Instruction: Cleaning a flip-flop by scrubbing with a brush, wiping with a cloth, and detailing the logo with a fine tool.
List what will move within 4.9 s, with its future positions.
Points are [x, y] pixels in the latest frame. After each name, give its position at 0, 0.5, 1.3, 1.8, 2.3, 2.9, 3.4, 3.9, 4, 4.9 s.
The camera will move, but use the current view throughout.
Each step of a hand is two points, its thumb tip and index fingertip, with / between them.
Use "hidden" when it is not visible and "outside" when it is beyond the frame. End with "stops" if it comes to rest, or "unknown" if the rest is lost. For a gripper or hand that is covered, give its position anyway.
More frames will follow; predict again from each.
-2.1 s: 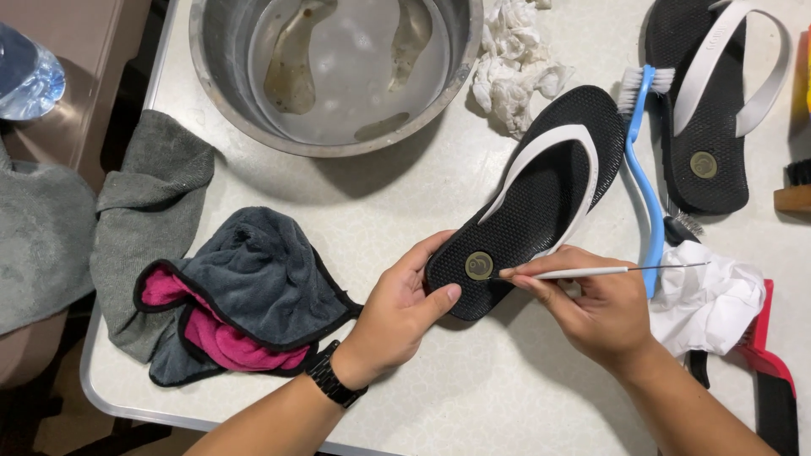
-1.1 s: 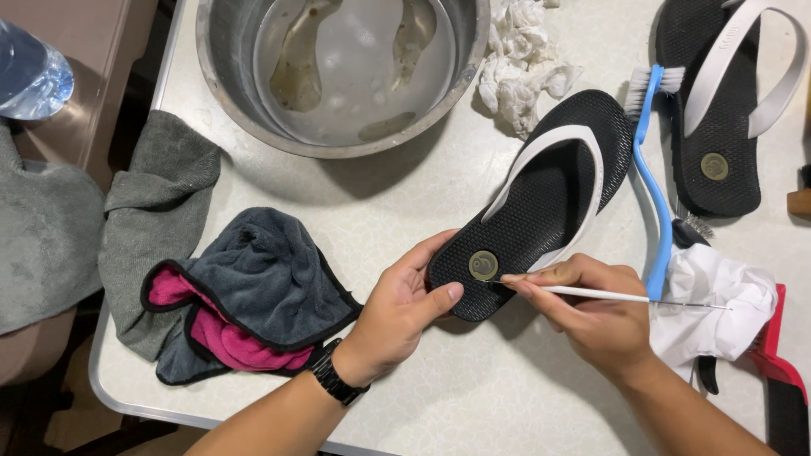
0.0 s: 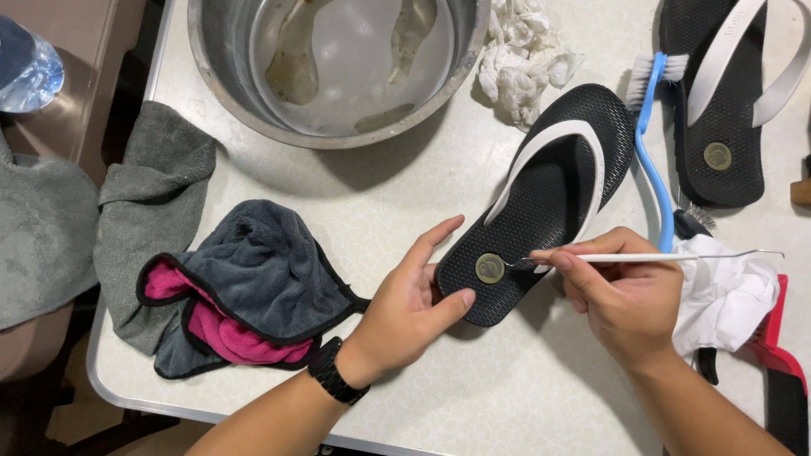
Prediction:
black flip-flop with white strap: [537, 204] [553, 214] [553, 214] [553, 214] [553, 214] [553, 214] [550, 217] stops
white-handled metal pick tool: [627, 257] outside outside [741, 300] [712, 301] [690, 267] [611, 278] [606, 313] [600, 322] [618, 319]
crumpled white tissue wad: hidden hidden [535, 90] [544, 234] [537, 277] [442, 244] [386, 224] stops
left hand: [472, 295]/[461, 218] [549, 322]/[558, 293] [486, 117]/[495, 122] [553, 270]/[563, 233] [552, 284]/[551, 273] [431, 204]/[412, 192] [500, 229]/[488, 223] [508, 234]/[486, 236] stops
right hand: [559, 249]/[561, 261] outside outside [645, 275]/[654, 279] [603, 284]/[620, 279] [604, 255]/[599, 258] [548, 269]/[554, 267] [547, 299]/[557, 305] [546, 301]/[555, 309] [554, 311]/[562, 299]

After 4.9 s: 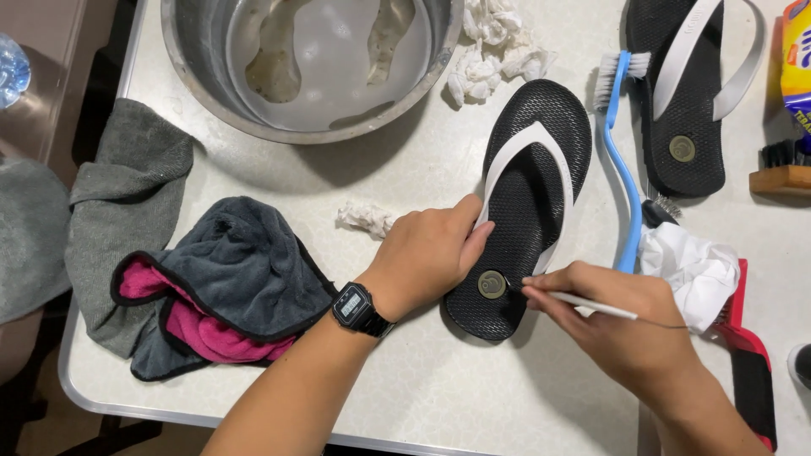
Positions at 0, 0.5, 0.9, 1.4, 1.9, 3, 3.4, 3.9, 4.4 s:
white-handled metal pick tool: [590, 304] [602, 276] [582, 283] [589, 274] [588, 263] [570, 267] [562, 290] [551, 376] [574, 381]
right hand: [530, 298]/[538, 287] [532, 281]/[530, 272] [516, 290]/[513, 274] [522, 281]/[517, 269] [522, 278]/[515, 279] [510, 277]/[504, 276] [509, 286]/[502, 280] [505, 316]/[501, 322] [510, 320]/[505, 324]

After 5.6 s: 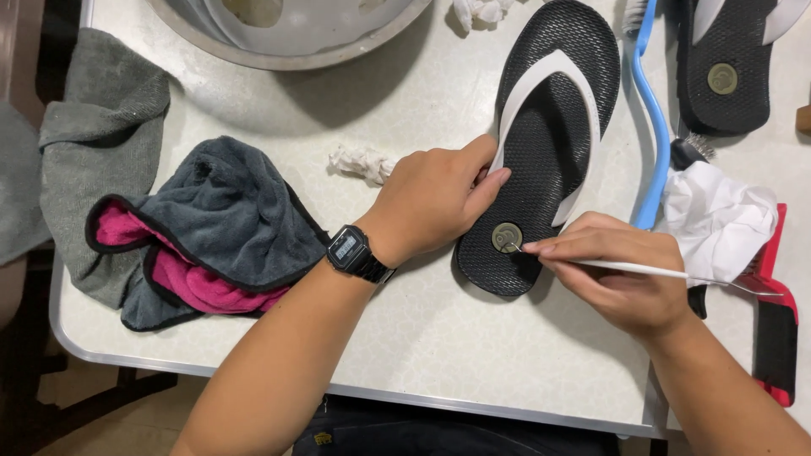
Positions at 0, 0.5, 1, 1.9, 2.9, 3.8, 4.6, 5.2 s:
white-handled metal pick tool: [634, 267] [645, 262] [638, 251] [644, 209] [643, 208] [665, 246] [731, 242] [714, 226]
crumpled white tissue wad: [362, 162] [362, 162] [362, 162] [362, 162] [362, 162] [420, 173] [544, 210] [459, 137]
left hand: [504, 175]/[478, 178] [502, 177]/[479, 175] [501, 177]/[477, 177] [520, 182]/[492, 154] [522, 183]/[494, 153] [398, 178]/[405, 182] [518, 235]/[531, 212] [461, 155]/[456, 146]
right hand: [542, 260]/[543, 253] [559, 258]/[556, 257] [557, 255]/[553, 256] [573, 237]/[563, 234] [579, 233]/[578, 230] [585, 240]/[586, 238] [604, 220]/[614, 221] [624, 198]/[641, 216]

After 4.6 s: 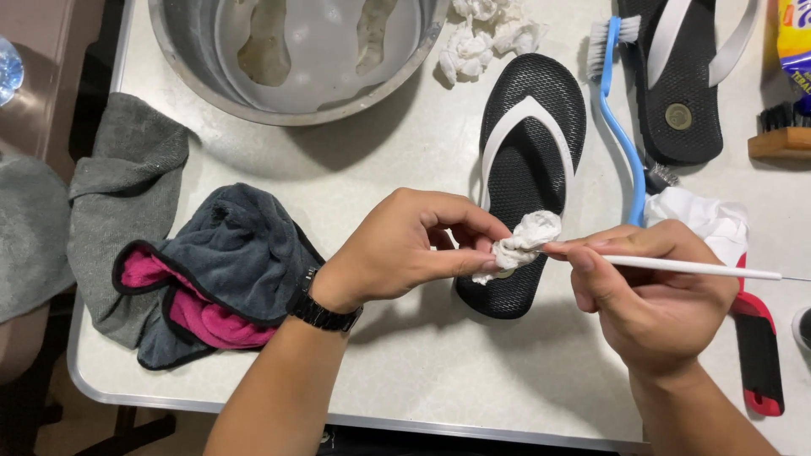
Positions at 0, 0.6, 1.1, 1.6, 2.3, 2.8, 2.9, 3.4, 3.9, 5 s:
black flip-flop with white strap: [523, 184] [523, 184] [523, 184] [522, 189] [522, 188] [521, 189] [522, 189] [522, 190] [523, 188] [507, 196]
white-handled metal pick tool: [684, 266] [669, 252] [642, 259] [612, 296] [609, 311] [609, 334] [605, 334] [609, 360] [652, 340] [479, 233]
crumpled white tissue wad: [520, 244] [442, 185] [400, 207] stops
left hand: [501, 267]/[511, 245] [446, 199]/[442, 190] [492, 255]/[517, 216] [495, 307]/[515, 206] [496, 308]/[515, 205] [494, 306]/[515, 206] [494, 306]/[515, 206] [495, 305]/[515, 206] [495, 307]/[515, 206] [386, 200]/[397, 187]
right hand: [576, 250]/[584, 251] [591, 230]/[607, 246] [562, 247]/[555, 240] [548, 272]/[544, 267] [542, 283]/[542, 271] [553, 290]/[548, 284] [550, 289]/[546, 283] [544, 308]/[543, 301] [581, 297]/[579, 290] [440, 211]/[434, 206]

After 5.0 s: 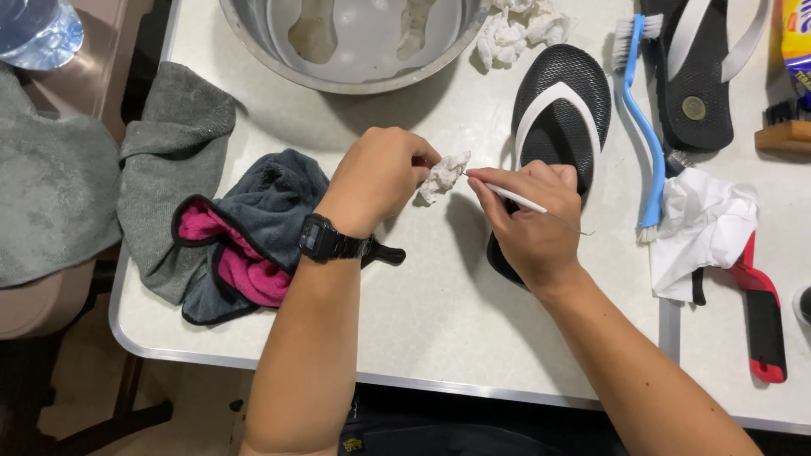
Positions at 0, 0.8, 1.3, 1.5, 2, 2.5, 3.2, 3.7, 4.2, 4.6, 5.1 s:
white-handled metal pick tool: [517, 199] [645, 236] [560, 304] [570, 325] [586, 319] [651, 290] [632, 261] [642, 298] [694, 309] [676, 275] [536, 196]
crumpled white tissue wad: [442, 177] [456, 171] [461, 161] [461, 161] [461, 161] [461, 161] [461, 161] [461, 161] [461, 161] [461, 161] [458, 183]
left hand: [422, 173]/[432, 162] [459, 172]/[450, 153] [502, 277]/[531, 183] [504, 276]/[533, 185] [502, 276]/[531, 185] [499, 278]/[531, 189] [530, 268]/[543, 183] [532, 269]/[544, 183] [534, 252]/[548, 162] [430, 164]/[442, 161] [449, 197]/[458, 176]
right hand: [480, 178]/[476, 173] [571, 205]/[567, 199] [533, 253]/[531, 253] [540, 271]/[532, 270] [545, 271]/[538, 271] [596, 277]/[578, 271] [569, 250]/[560, 239] [585, 271]/[579, 265] [617, 274]/[613, 269] [600, 247]/[599, 245] [485, 184]/[489, 187]

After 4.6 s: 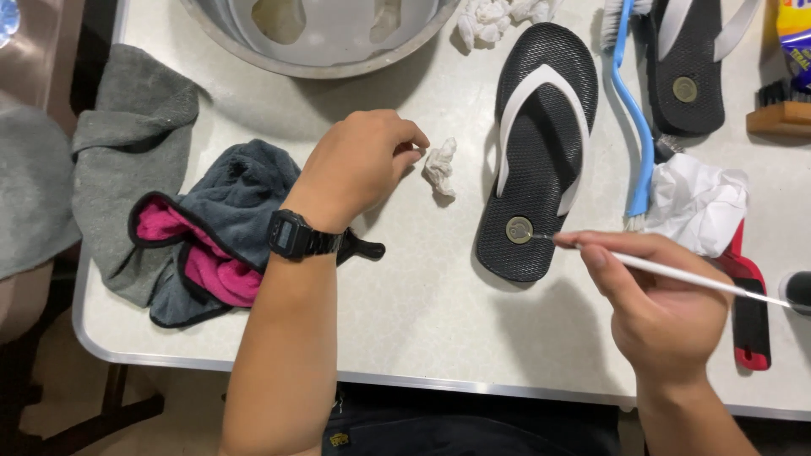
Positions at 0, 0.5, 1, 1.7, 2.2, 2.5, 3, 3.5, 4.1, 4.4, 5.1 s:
white-handled metal pick tool: [663, 270] [520, 186] [671, 229] [597, 247] [603, 284] [584, 293] [608, 276] [614, 212] [624, 191] [617, 196] [615, 212]
crumpled white tissue wad: [440, 167] [434, 175] [439, 173] hidden hidden hidden [459, 165] [459, 165] [459, 165] [459, 165] hidden
left hand: [410, 153]/[422, 149] [430, 188]/[439, 165] [437, 171]/[434, 157] [499, 273]/[522, 168] stops
right hand: [585, 241]/[584, 238] [467, 174]/[471, 177] [603, 202]/[604, 213] [544, 236]/[542, 228] [557, 249]/[546, 246] [554, 247]/[535, 240] [554, 240]/[547, 241] [551, 214]/[547, 213] [563, 199]/[557, 210] [557, 198]/[555, 207] [554, 211]/[551, 210]

